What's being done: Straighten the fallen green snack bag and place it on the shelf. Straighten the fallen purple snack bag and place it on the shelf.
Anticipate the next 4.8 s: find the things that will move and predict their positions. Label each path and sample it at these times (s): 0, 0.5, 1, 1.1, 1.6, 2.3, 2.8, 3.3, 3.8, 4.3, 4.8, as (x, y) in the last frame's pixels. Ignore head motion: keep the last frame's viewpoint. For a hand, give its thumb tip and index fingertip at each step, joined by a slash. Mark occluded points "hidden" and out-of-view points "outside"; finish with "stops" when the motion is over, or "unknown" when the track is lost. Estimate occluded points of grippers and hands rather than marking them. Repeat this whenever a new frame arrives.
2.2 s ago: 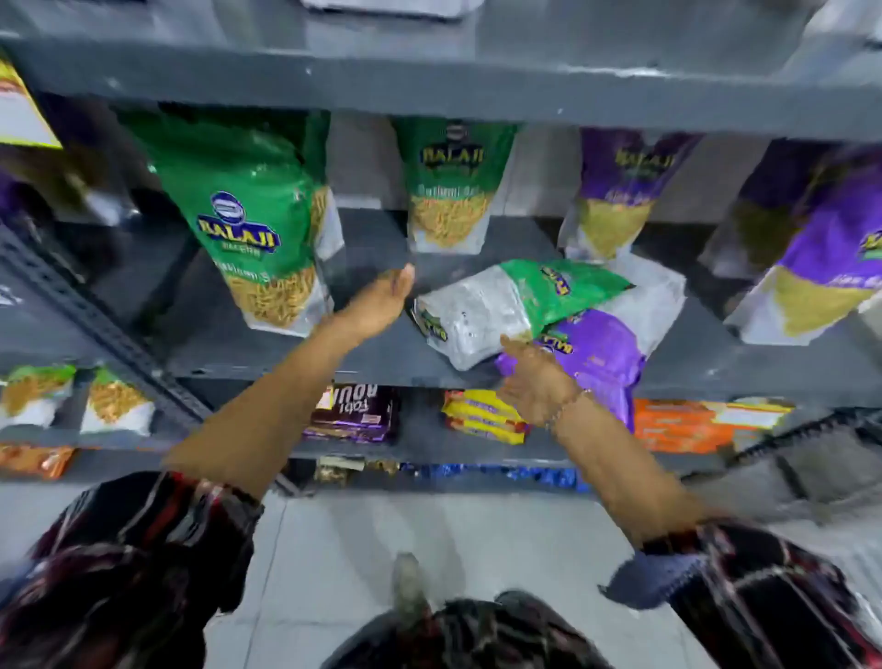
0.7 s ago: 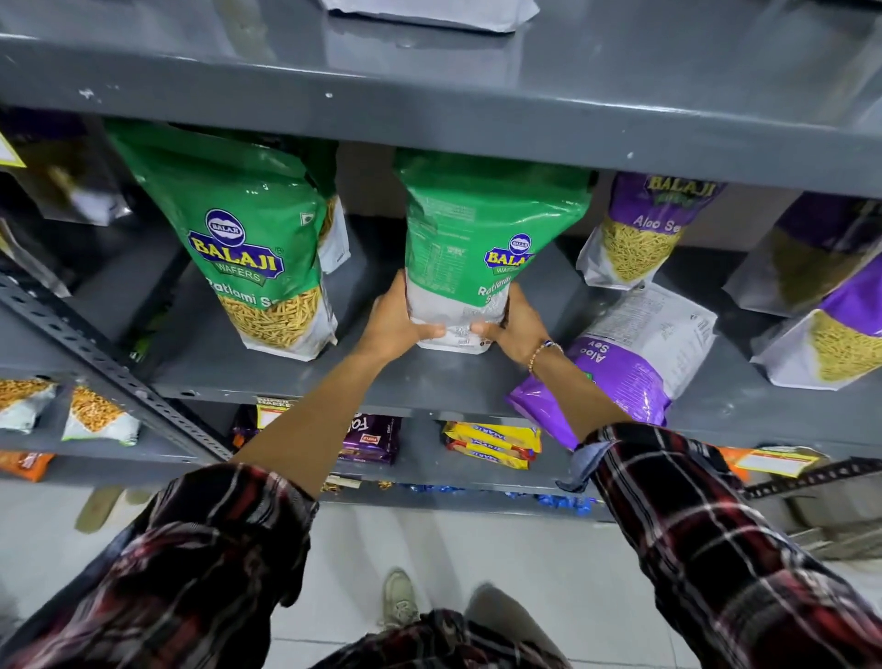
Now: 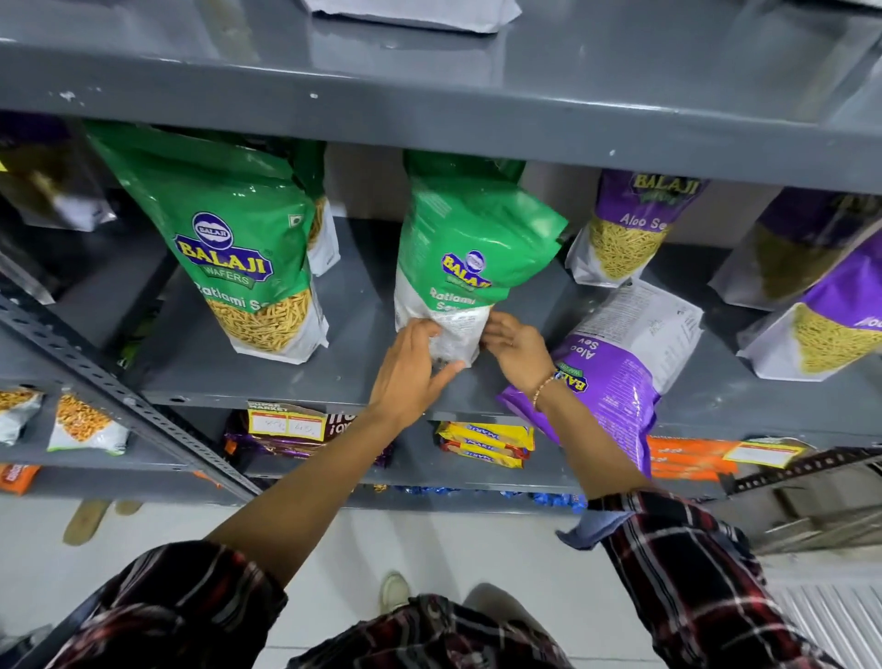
green Balaji Ratlami Sev bag: (462, 265) (445, 265) (449, 261) (448, 262) (439, 266) stops
purple Balaji Aloo Sev bag: (616, 370) (616, 370) (616, 370) (616, 370) (616, 370) (588, 387) (588, 365) (668, 269) (669, 271) (658, 275) (639, 276)
left hand: (460, 364)/(437, 335) (428, 345)/(412, 325) (397, 322)/(413, 311) (397, 319)/(412, 312) (372, 332)/(378, 311) (702, 410)/(702, 423) (658, 400)/(634, 394) (668, 300)/(633, 302) (688, 348)/(680, 352) (678, 372)/(635, 345) (606, 353)/(591, 325)
right hand: (495, 354)/(479, 326) (508, 340)/(499, 327) (483, 348)/(487, 307) (481, 348)/(488, 309) (511, 335)/(516, 303) (629, 304)/(619, 301) (687, 356)/(659, 339) (680, 343)/(715, 314) (693, 349)/(697, 322) (707, 381)/(675, 355) (684, 357)/(685, 322)

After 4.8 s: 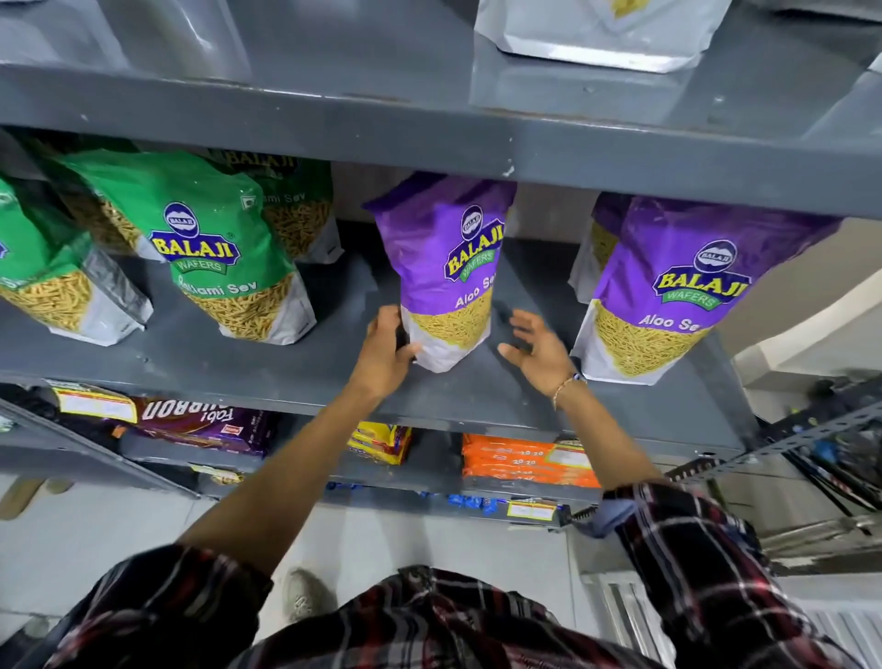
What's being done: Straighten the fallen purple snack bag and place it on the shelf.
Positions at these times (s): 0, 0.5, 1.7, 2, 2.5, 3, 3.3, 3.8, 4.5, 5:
purple Balaji Aloo Sev bag: (448, 268) (461, 264) (458, 311) (458, 319) (449, 317) stops
purple Balaji Aloo Sev bag: (685, 286) (685, 286) (685, 286) (685, 286) (685, 286) (669, 281) (666, 283) (683, 328) (704, 346) (515, 389)
left hand: (416, 346)/(404, 317) (426, 361)/(421, 301) (435, 408)/(407, 361) (433, 411)/(407, 366) (470, 448)/(448, 428) (618, 385)/(557, 299) (616, 375)/(584, 326) (618, 420)/(584, 363) (621, 431)/(593, 377) (483, 448)/(478, 447)
right hand: (499, 353)/(511, 318) (468, 363)/(493, 330) (470, 414)/(491, 380) (470, 420)/(489, 384) (586, 406)/(576, 388) (641, 381)/(696, 322) (650, 381)/(668, 334) (667, 428)/(680, 378) (671, 442)/(683, 389) (505, 465)/(512, 462)

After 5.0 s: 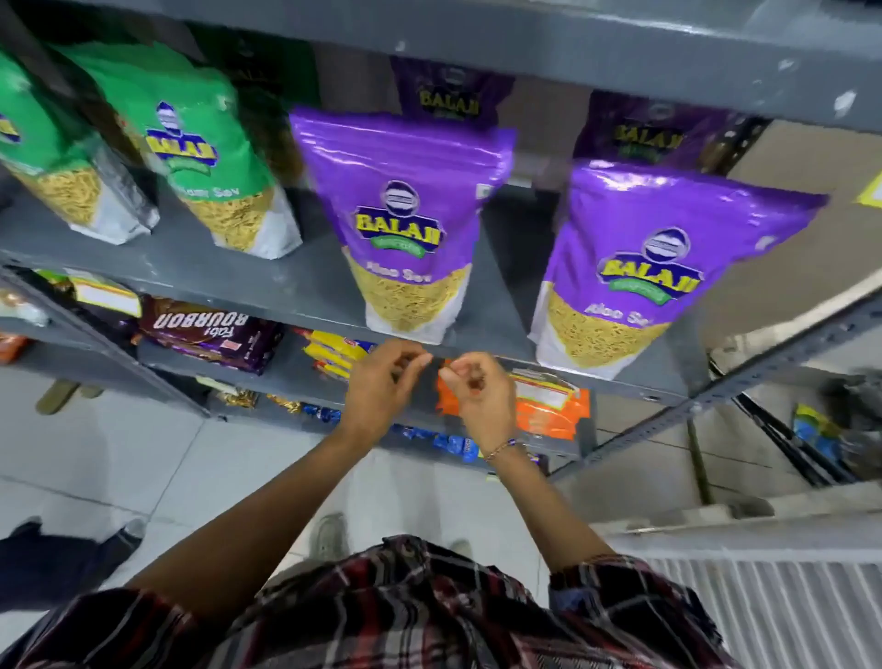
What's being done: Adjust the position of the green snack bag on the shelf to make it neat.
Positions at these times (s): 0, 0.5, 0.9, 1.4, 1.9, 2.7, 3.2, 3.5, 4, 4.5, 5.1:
green Balaji Ratlami Sev bag: (196, 154) (196, 154) (216, 154) (184, 174) (144, 191) (58, 171) stops
green Balaji Ratlami Sev bag: (52, 159) (52, 159) (52, 159) (52, 159) (52, 159) (52, 159) (65, 146) (54, 158) outside (22, 152) outside
left hand: (425, 355)/(422, 355) (213, 258)/(173, 218) (224, 242)/(219, 209) (208, 265)/(203, 235) (192, 284)/(189, 251) (52, 219)/(18, 193) (62, 244)/(56, 206) (43, 257)/(37, 220) (46, 261)/(39, 217) (39, 255)/(37, 212) (43, 258)/(6, 222)
right hand: (444, 373)/(451, 371) (246, 255)/(285, 222) (252, 252)/(293, 212) (237, 269)/(274, 232) (221, 289)/(259, 251) (64, 255)/(107, 228) (75, 236)/(117, 204) (57, 248)/(101, 220) outside outside outside

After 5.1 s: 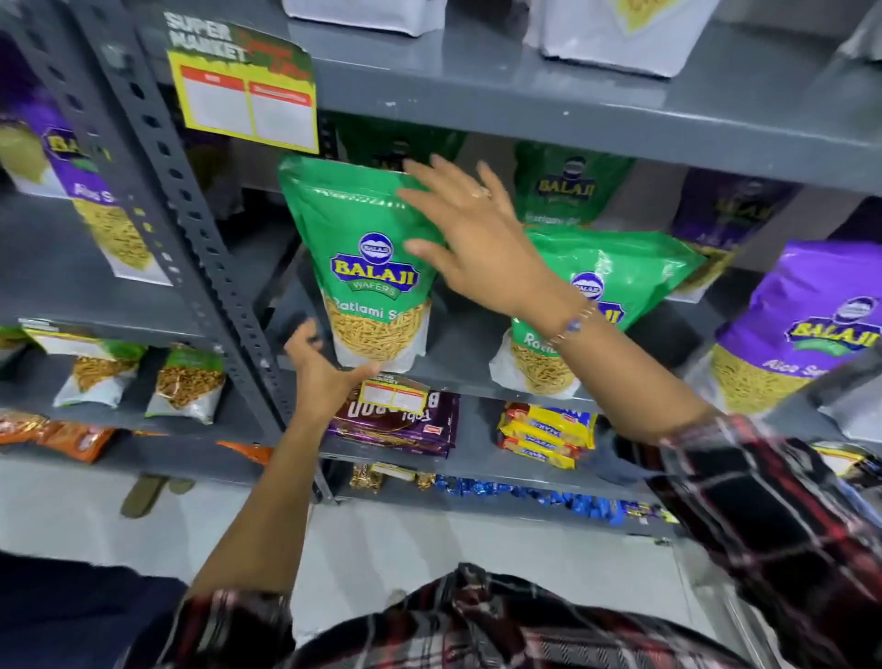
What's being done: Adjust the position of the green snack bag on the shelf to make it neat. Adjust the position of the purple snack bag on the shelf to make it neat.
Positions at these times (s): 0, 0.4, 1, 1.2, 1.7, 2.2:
green Balaji Ratlami Sev bag: (586, 306) (571, 308) (569, 301) (572, 303) (572, 302) (551, 300)
purple Balaji Aloo Sev bag: (799, 331) (799, 331) (799, 331) (799, 331) (799, 331) (819, 330)
left hand: (381, 366)/(326, 330) (533, 397)/(495, 330) (535, 381)/(509, 346) (535, 380)/(510, 347) (530, 383)/(502, 342) (736, 427)/(689, 367)
right hand: (410, 246)/(405, 189) (548, 243)/(554, 209) (576, 242)/(583, 214) (655, 244)/(669, 224) (655, 248)/(672, 222) (873, 253)/(854, 236)

